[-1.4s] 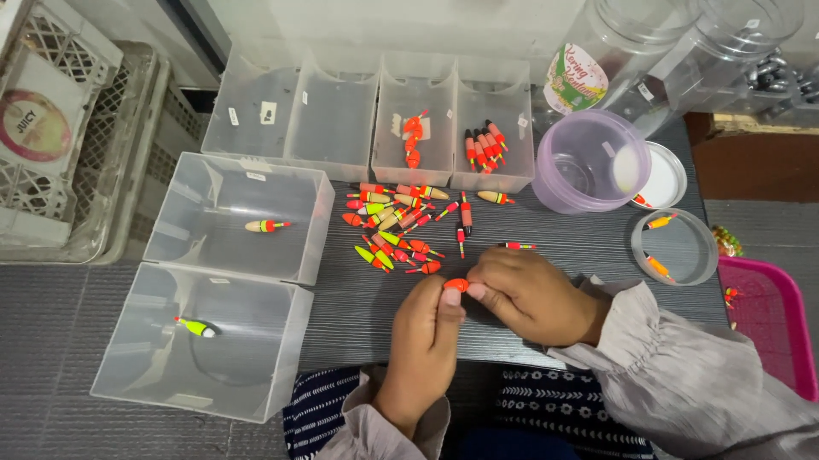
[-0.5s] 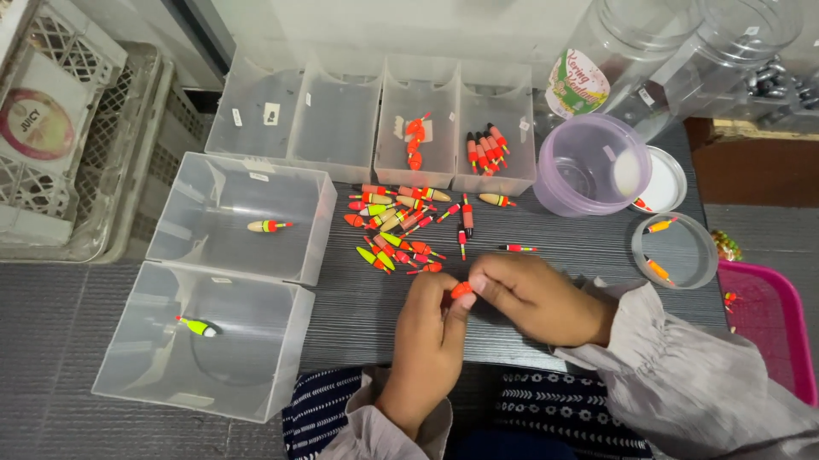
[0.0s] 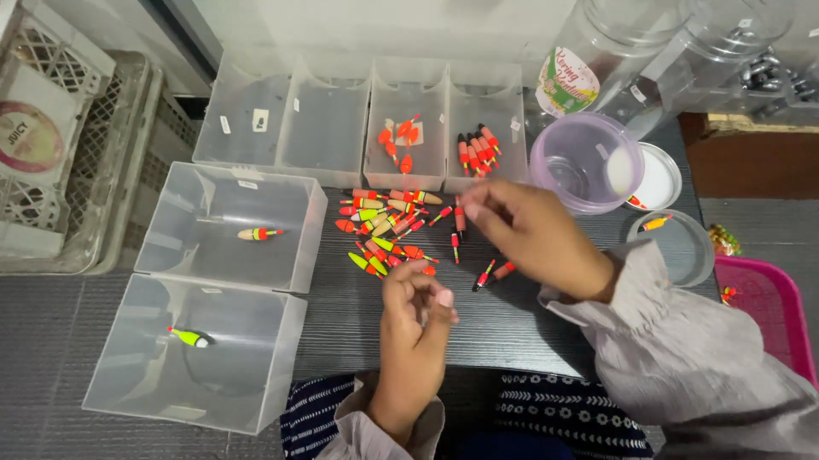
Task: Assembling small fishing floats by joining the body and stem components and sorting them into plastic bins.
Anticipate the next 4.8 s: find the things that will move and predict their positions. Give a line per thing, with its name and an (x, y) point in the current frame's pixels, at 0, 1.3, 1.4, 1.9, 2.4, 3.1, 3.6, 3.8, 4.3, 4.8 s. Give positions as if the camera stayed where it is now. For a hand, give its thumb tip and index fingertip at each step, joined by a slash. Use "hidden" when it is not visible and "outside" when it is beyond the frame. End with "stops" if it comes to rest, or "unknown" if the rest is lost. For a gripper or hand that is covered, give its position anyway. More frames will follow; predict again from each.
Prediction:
thin pink float: (456, 244) (443, 289) (440, 288) (442, 290) (441, 296) (449, 292) (448, 290) (447, 299) (539, 189) (557, 174)
left hand: (448, 300)/(427, 266) (439, 296)/(441, 288) (440, 294)/(439, 285) (434, 293)/(440, 286) (422, 293)/(443, 298) (440, 295)/(444, 291) (437, 296)/(446, 288) (436, 293)/(450, 304) (444, 297)/(434, 269) (445, 294)/(440, 271)
right hand: (478, 216)/(466, 214) (452, 295)/(449, 289) (452, 294)/(447, 287) (452, 296)/(451, 290) (454, 298)/(456, 296) (458, 294)/(464, 296) (458, 293)/(464, 293) (455, 303)/(460, 301) (555, 200)/(558, 194) (539, 250)/(530, 234)

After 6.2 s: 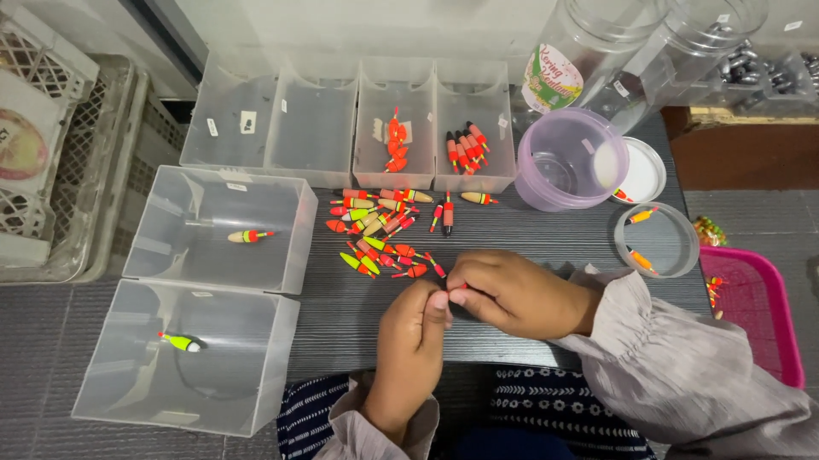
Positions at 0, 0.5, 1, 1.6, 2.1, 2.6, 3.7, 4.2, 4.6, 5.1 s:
thin pink float: (450, 295) (445, 289) (444, 289) (442, 290) (440, 289) (443, 289) (458, 260) (554, 140) hidden hidden
salmon float with black tip: (479, 214) (479, 214) (479, 214) (479, 214) (479, 214) (479, 214) (479, 214) (479, 214) (475, 215) (460, 248)
left hand: (443, 295)/(446, 314) (440, 297)/(447, 298) (443, 297)/(446, 297) (434, 293)/(439, 290) (422, 290)/(440, 298) (429, 289)/(443, 301) (436, 295)/(432, 277) (435, 293)/(431, 276) (438, 293)/(435, 274) (438, 296)/(421, 266)
right hand: (458, 299)/(460, 295) (456, 291)/(459, 293) (456, 292)/(459, 292) (456, 290)/(455, 289) (457, 290)/(455, 286) (458, 289)/(454, 286) (476, 266)/(475, 259) (570, 186)/(574, 173) (483, 235)/(475, 219) (472, 256)/(458, 245)

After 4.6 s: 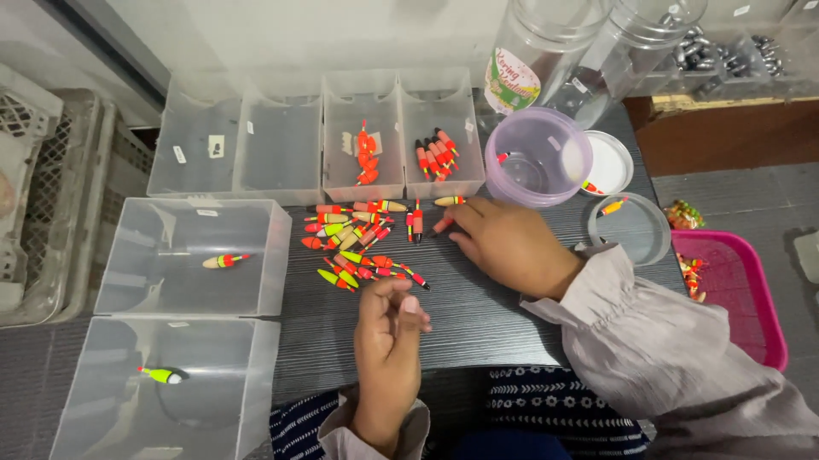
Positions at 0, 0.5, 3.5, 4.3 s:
salmon float with black tip: (443, 224) (427, 258) (418, 233) (407, 240)
left hand: (415, 303)/(412, 284) (416, 306)/(397, 277) outside (407, 229)/(391, 247)
right hand: (458, 241)/(448, 226) (446, 263)/(431, 253) (434, 224)/(427, 237) (429, 228)/(423, 238)

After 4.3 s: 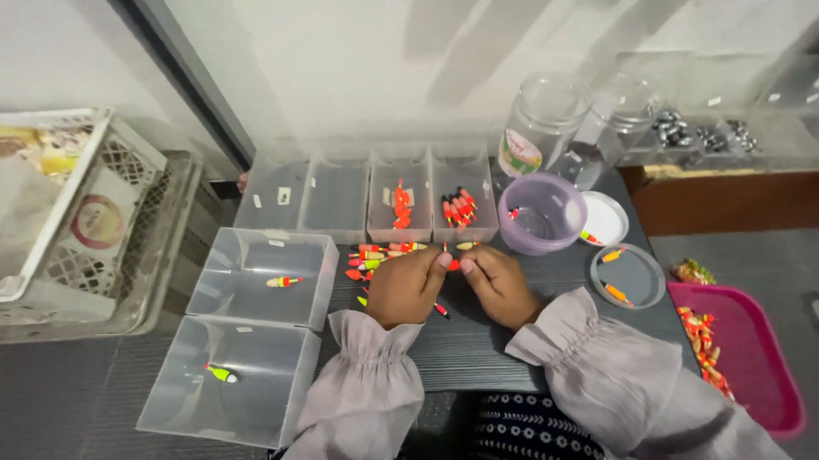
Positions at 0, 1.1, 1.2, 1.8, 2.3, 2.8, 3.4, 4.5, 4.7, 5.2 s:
salmon float with black tip: (452, 264) (454, 254) (455, 254) (458, 237) hidden hidden hidden hidden hidden hidden
salmon float with black tip: (448, 260) (448, 260) (448, 260) (448, 260) (448, 260) (418, 300) (428, 302) stops
left hand: (448, 261)/(433, 277) (443, 257)/(439, 259) (442, 258)/(439, 255) (424, 278)/(415, 250) (406, 311)/(407, 289) (418, 313)/(413, 294) (417, 310)/(416, 304) (417, 309)/(414, 300) (418, 314)/(416, 302) (421, 315)/(416, 301)
right hand: (466, 261)/(460, 271) (471, 248)/(462, 269) (472, 249)/(462, 270) (478, 245)/(464, 257) (461, 267)/(447, 252) (435, 304)/(426, 288) (448, 307)/(445, 299) (449, 300)/(449, 301) stops

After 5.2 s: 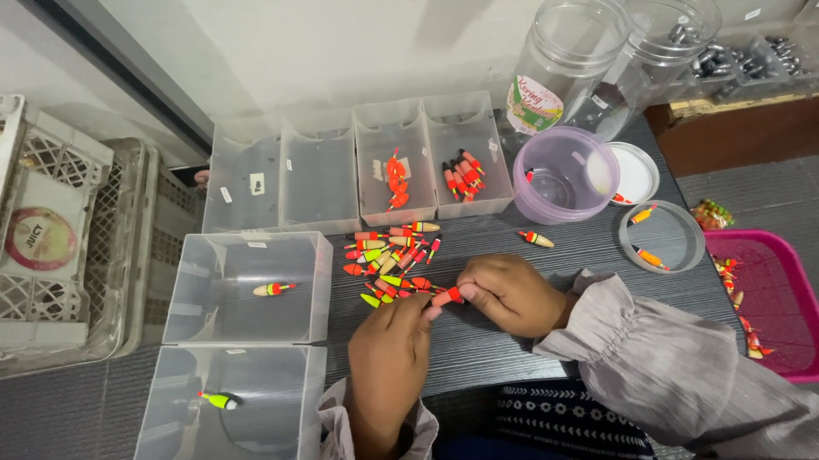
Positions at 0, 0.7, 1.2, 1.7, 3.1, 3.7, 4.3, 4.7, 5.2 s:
salmon float with black tip: (445, 298) (448, 299) (445, 297) (442, 302) (454, 130) stops
cream striped float: (425, 227) (425, 227) (425, 227) (425, 227) (418, 246) (435, 295) (436, 299) (435, 296) (439, 303)
left hand: (435, 314)/(428, 297) (429, 310)/(426, 305) (432, 315)/(425, 300) (431, 310)/(424, 302) (412, 303)/(394, 275) (416, 305)/(417, 301) (418, 309)/(418, 306) (416, 309)/(415, 306) (421, 311)/(420, 310)
right hand: (466, 292)/(466, 292) (467, 291)/(466, 294) (465, 293)/(463, 295) (463, 297)/(466, 301) (431, 255)/(433, 243) (441, 306)/(442, 285) (446, 304)/(443, 291) (446, 303)/(443, 289) (446, 308)/(444, 300)

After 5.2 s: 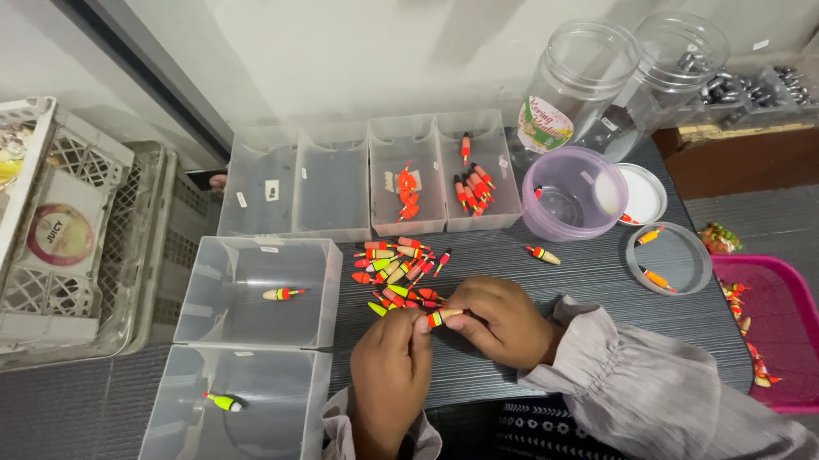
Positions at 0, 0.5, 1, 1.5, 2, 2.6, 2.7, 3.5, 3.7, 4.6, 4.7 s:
cream striped float: (443, 316) (437, 316) (440, 315) (297, 296) stops
cream striped float: hidden hidden hidden hidden hidden (420, 301) (431, 310) (443, 314) (442, 312) (438, 313) (435, 313)
left hand: (425, 323)/(424, 323) (417, 324)/(416, 318) (422, 324)/(421, 319) (425, 334)/(421, 317) (419, 327)/(414, 321) (420, 322)/(396, 298) (417, 323)/(405, 305) (426, 330)/(428, 322) (423, 329)/(424, 323) stops
right hand: (450, 321)/(448, 313) (445, 328)/(444, 309) (450, 319)/(449, 314) (325, 253)/(323, 232) (373, 251)/(384, 247) (439, 309)/(438, 294) (445, 313)/(445, 301) (454, 316)/(455, 317) (454, 321)/(446, 299) (449, 329)/(442, 304) (448, 325)/(440, 305)

